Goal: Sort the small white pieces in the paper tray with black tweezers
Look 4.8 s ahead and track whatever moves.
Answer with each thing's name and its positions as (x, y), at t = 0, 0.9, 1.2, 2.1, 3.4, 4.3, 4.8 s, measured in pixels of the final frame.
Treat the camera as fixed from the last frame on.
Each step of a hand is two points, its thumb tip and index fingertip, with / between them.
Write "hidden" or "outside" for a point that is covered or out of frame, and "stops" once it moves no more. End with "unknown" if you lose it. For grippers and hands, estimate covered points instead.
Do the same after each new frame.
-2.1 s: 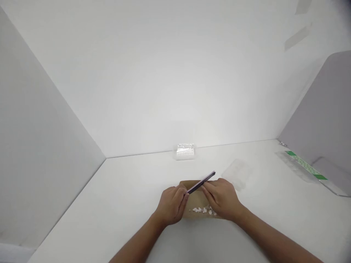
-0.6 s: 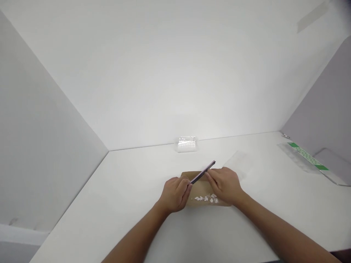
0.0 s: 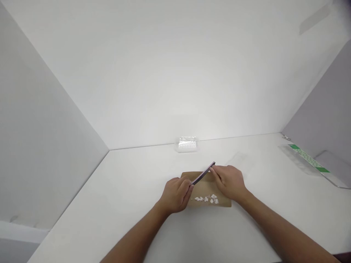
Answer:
black tweezers: (202, 175) (206, 177) (206, 177) (216, 181) (204, 174) stops
left hand: (190, 187)/(190, 191) (193, 189)/(191, 194) (194, 192)/(192, 194) (195, 194)/(193, 193) (191, 188)/(190, 193) stops
right hand: (212, 171)/(217, 180) (206, 184)/(209, 189) (213, 174)/(219, 181) (208, 183)/(210, 186) (210, 174)/(215, 184) (207, 179)/(211, 187) (207, 178)/(211, 186)

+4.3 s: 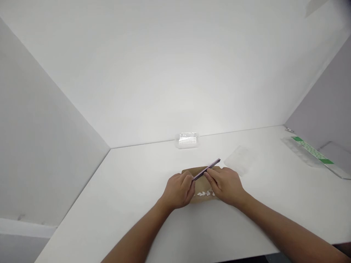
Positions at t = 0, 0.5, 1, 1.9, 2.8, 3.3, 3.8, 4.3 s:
right hand: (207, 174)/(212, 182) (207, 173)/(211, 181) (209, 170)/(213, 178) (208, 170)/(213, 177) (205, 177)/(211, 185) (206, 173)/(211, 181) (209, 168)/(214, 176) (210, 167)/(214, 175)

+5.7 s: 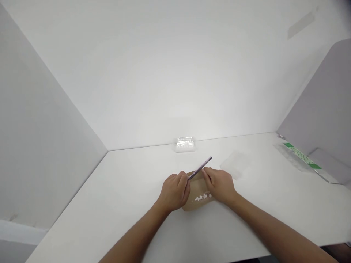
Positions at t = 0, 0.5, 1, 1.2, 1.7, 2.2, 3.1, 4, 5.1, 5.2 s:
right hand: (204, 172)/(207, 180) (198, 179)/(202, 187) (200, 178)/(205, 186) (204, 172)/(210, 181) (205, 170)/(210, 180) (210, 167)/(210, 174) (213, 163)/(215, 171) (204, 176)/(206, 182) (204, 176)/(208, 184) (206, 172)/(210, 180)

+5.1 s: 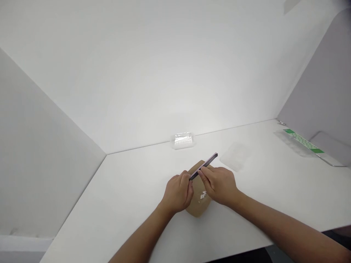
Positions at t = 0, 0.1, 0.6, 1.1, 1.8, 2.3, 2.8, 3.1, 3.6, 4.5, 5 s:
right hand: (202, 172)/(208, 179) (204, 168)/(210, 176) (209, 160)/(215, 169) (206, 165)/(212, 173) (204, 167)/(209, 174) (204, 169)/(208, 176) (206, 165)/(211, 173) (206, 163)/(212, 172) (199, 177)/(204, 184) (207, 170)/(216, 179) (207, 170)/(216, 178)

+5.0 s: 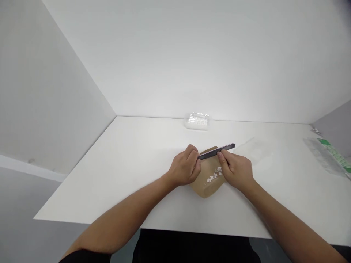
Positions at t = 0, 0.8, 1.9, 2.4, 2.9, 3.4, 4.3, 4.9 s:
black tweezers: (216, 152) (215, 155) (212, 151) (206, 150) (207, 151) (206, 152) (209, 148) (210, 150)
right hand: (219, 154)/(226, 165) (211, 161)/(215, 171) (216, 155)/(220, 164) (221, 147)/(226, 158) (221, 147)/(226, 157) (219, 147)/(223, 157) (229, 141)/(227, 151) (221, 146)/(223, 157)

